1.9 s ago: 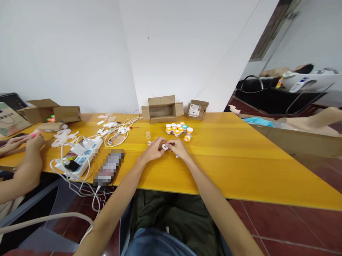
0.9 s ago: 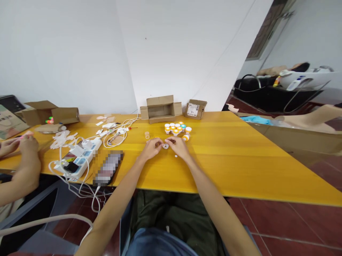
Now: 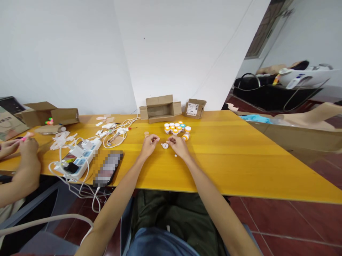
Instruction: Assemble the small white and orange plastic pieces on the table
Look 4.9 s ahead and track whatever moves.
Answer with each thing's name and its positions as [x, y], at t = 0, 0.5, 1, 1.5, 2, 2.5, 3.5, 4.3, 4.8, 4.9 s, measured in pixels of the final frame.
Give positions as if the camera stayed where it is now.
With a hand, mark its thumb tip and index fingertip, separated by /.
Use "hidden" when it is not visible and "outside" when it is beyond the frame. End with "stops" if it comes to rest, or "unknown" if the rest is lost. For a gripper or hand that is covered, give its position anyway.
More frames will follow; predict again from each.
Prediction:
tiny white plastic bit: [175, 155] [175, 155] [175, 155] [175, 155] [175, 155] [175, 155] [176, 155] [165, 151] [162, 151] [162, 151]
left hand: [159, 139]/[159, 141] [155, 141]/[158, 143] [156, 140]/[157, 142] [159, 146]/[161, 148] [157, 142]/[160, 143] [164, 148]/[165, 145] [159, 146]/[162, 148] [152, 136]/[154, 137] stops
right hand: [165, 142]/[165, 143] [165, 144]/[164, 144] [165, 144]/[164, 145] [166, 142]/[164, 143] [159, 149]/[158, 150] [165, 140]/[163, 142] [175, 152]/[174, 154] [165, 146]/[164, 146] [160, 147]/[160, 148] [162, 145]/[161, 146]

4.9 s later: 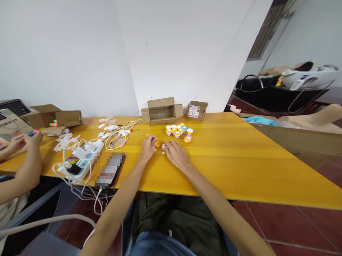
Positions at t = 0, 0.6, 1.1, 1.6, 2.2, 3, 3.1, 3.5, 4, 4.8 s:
left hand: [154, 139]/[157, 140] [155, 143]/[158, 145] [158, 142]/[159, 143] [160, 143]/[159, 141] [161, 143]/[159, 141] [163, 143]/[159, 139] [163, 144]/[159, 139] [163, 144]/[160, 139] [161, 150]/[165, 146] [166, 151]/[167, 149]
right hand: [163, 147]/[162, 148] [159, 148]/[156, 145] [161, 143]/[158, 144] [161, 143]/[158, 145] [163, 143]/[160, 146] [164, 142]/[160, 146] [164, 142]/[160, 145] [164, 143]/[161, 147] [166, 149]/[163, 151] [169, 144]/[165, 145]

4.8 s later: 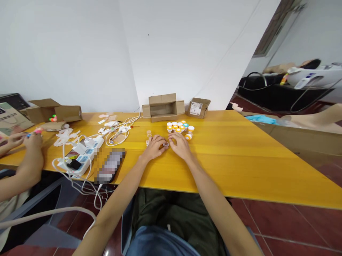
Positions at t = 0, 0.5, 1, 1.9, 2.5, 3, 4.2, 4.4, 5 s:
white round plastic piece: [166, 144] hidden hidden hidden hidden hidden hidden hidden [213, 156]
bunch of white and orange plastic toys: [180, 127] [180, 127] [180, 127] [180, 127] [180, 127] [180, 127] [198, 134] stops
left hand: [166, 147]/[167, 146] [162, 142]/[165, 140] [154, 136]/[155, 134] [152, 133]/[154, 133] [153, 133]/[151, 128] [150, 131]/[151, 129] [157, 137]/[156, 132] [154, 135]/[148, 126] [154, 132]/[144, 125]
right hand: [169, 140]/[166, 142] [176, 135]/[171, 135] [180, 134]/[176, 135] [182, 135]/[179, 133] [180, 130]/[185, 125] [162, 130]/[165, 125] [200, 123]/[201, 121] [223, 140]/[227, 139] [202, 153]/[206, 157]

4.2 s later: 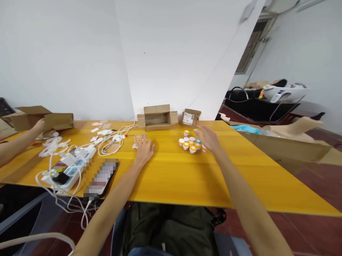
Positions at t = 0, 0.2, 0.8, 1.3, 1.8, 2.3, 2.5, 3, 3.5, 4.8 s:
white round plastic piece: hidden hidden [205, 165] [170, 148] [166, 148] [162, 146] [161, 148] [164, 150] stops
bunch of white and orange plastic toys: [191, 144] [191, 144] [191, 144] [191, 144] [191, 144] [191, 144] [191, 144] [191, 144] [190, 143] [208, 154]
left hand: [151, 146]/[151, 141] [148, 144]/[143, 135] [148, 141]/[139, 133] [146, 137]/[139, 131] [166, 155]/[168, 148] [160, 153]/[160, 145] [159, 155]/[161, 147] [161, 157]/[164, 150] [164, 157]/[162, 155] [164, 157]/[163, 155]
right hand: [192, 133]/[193, 130] [214, 149]/[217, 148] [195, 163]/[199, 166] [163, 144]/[167, 151] [167, 135]/[164, 144] [157, 149]/[157, 144] [156, 152]/[158, 145] [158, 153]/[160, 144] [182, 130]/[186, 129] [193, 149]/[196, 151]

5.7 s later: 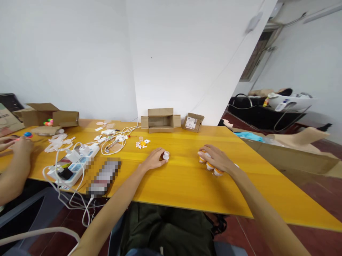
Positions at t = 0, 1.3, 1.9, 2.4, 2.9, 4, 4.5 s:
left hand: [167, 161]/[166, 158] [168, 157]/[166, 154] [168, 157]/[165, 154] [168, 159]/[164, 153] [168, 159]/[163, 153] [168, 159]/[164, 150] [168, 160]/[164, 150]
right hand: [197, 152]/[198, 154] [166, 153]/[166, 153] [167, 153]/[165, 154] [165, 155]/[164, 154] [163, 155]/[161, 151] [163, 154]/[163, 149] [163, 154]/[163, 146]

